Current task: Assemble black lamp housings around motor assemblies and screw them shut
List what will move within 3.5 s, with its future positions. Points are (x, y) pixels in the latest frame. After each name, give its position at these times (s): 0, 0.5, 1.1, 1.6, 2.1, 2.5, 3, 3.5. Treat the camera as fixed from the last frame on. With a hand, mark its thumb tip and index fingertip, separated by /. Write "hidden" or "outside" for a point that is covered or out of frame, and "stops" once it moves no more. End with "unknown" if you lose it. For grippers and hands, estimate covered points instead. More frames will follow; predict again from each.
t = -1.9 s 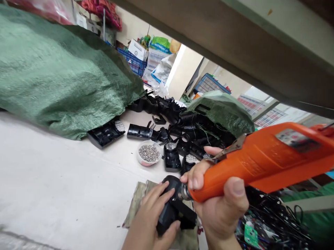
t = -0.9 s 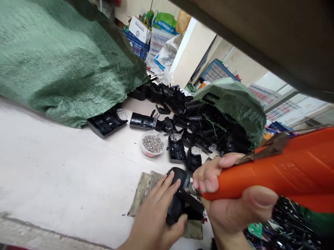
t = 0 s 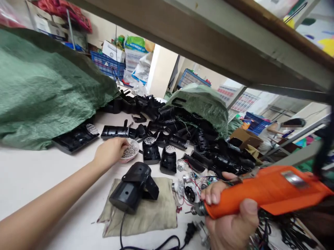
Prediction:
orange electric screwdriver: (261, 193) (245, 179) (241, 212) (244, 210) (271, 218) (273, 209) (222, 188) (201, 183)
black lamp housing with bracket: (131, 187) (131, 187) (131, 187) (131, 187) (130, 184) (152, 195) (146, 200) (147, 200)
small silver screw: hidden hidden (175, 213) (176, 213) (198, 216) (202, 211) (163, 191) (145, 188)
left hand: (131, 146)/(127, 147) (171, 212)/(168, 209) (176, 207)/(172, 211) (177, 210)/(173, 213) (164, 207)/(172, 190) (155, 188)/(155, 187) (145, 187)/(148, 173) (144, 187)/(144, 165)
right hand: (257, 201)/(226, 178) (240, 183)/(224, 172) (274, 219)/(242, 195) (284, 228)/(232, 196) outside/(266, 199) (327, 239)/(259, 191) (265, 208)/(215, 172) (239, 198)/(194, 167)

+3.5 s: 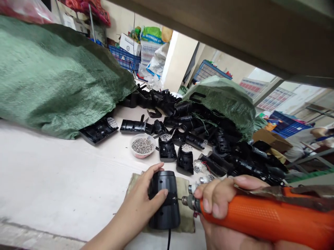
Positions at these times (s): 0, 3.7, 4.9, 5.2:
orange electric screwdriver: (264, 215) (269, 158) stops

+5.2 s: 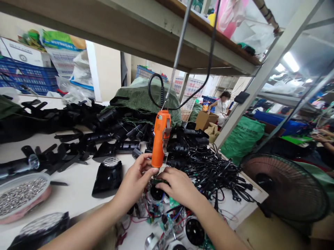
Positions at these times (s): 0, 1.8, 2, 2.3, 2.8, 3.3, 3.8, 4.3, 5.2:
black housing half with grille: (42, 233) (42, 233) (42, 233) (42, 233) (42, 233) (42, 233) (42, 233) (52, 241) outside
motor assembly with circuit board and cord: (157, 190) (173, 211) (158, 209) (174, 225) (149, 226) hidden hidden hidden hidden
right hand: (157, 185)/(157, 182) (202, 190)/(198, 176) (205, 175)/(202, 174) (227, 163)/(220, 158) (241, 164)/(233, 153) (133, 216)/(130, 198) (85, 230)/(84, 230) (73, 218)/(95, 216) (51, 243)/(60, 244)

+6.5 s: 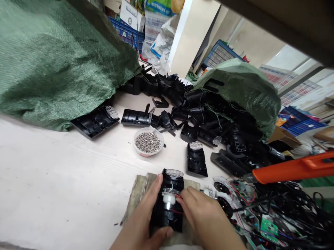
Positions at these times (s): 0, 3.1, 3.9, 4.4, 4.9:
black housing half with grille: (169, 200) hidden (175, 195) stops
motor assembly with circuit board and cord: (170, 197) (175, 196) (177, 200) stops
right hand: (182, 199)/(181, 207) (251, 207)/(248, 212) (218, 231)/(206, 217) (203, 220)/(190, 208) (208, 236)/(203, 239)

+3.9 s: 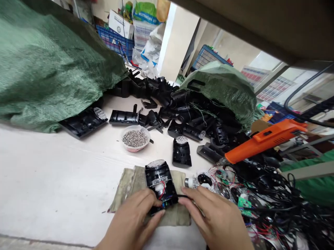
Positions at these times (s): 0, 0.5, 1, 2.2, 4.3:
black housing half with grille: (160, 183) (163, 185) (161, 186) (161, 184) (155, 190)
left hand: (160, 210)/(160, 209) (159, 210)/(162, 210) (159, 213)/(162, 212) (157, 212)/(164, 211) (157, 154)/(162, 145)
right hand: (187, 199)/(182, 194) (183, 200)/(173, 192) (186, 212)/(184, 216) (177, 202)/(171, 204) (201, 144)/(199, 132)

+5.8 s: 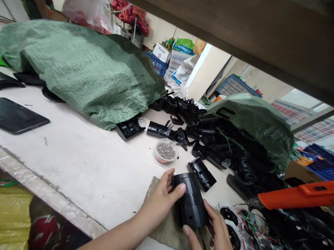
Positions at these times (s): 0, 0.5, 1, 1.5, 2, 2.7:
black housing half with grille: (187, 206) (193, 214) (192, 210) (186, 206) (182, 200) (196, 213)
black housing cover half: (191, 200) (196, 209) (194, 204) (190, 200) (188, 197) (208, 211)
left hand: (186, 182)/(176, 168) (206, 197)/(188, 174) (201, 185)/(187, 171) (191, 178)/(184, 171) (185, 177)/(187, 178) (214, 225)/(199, 201)

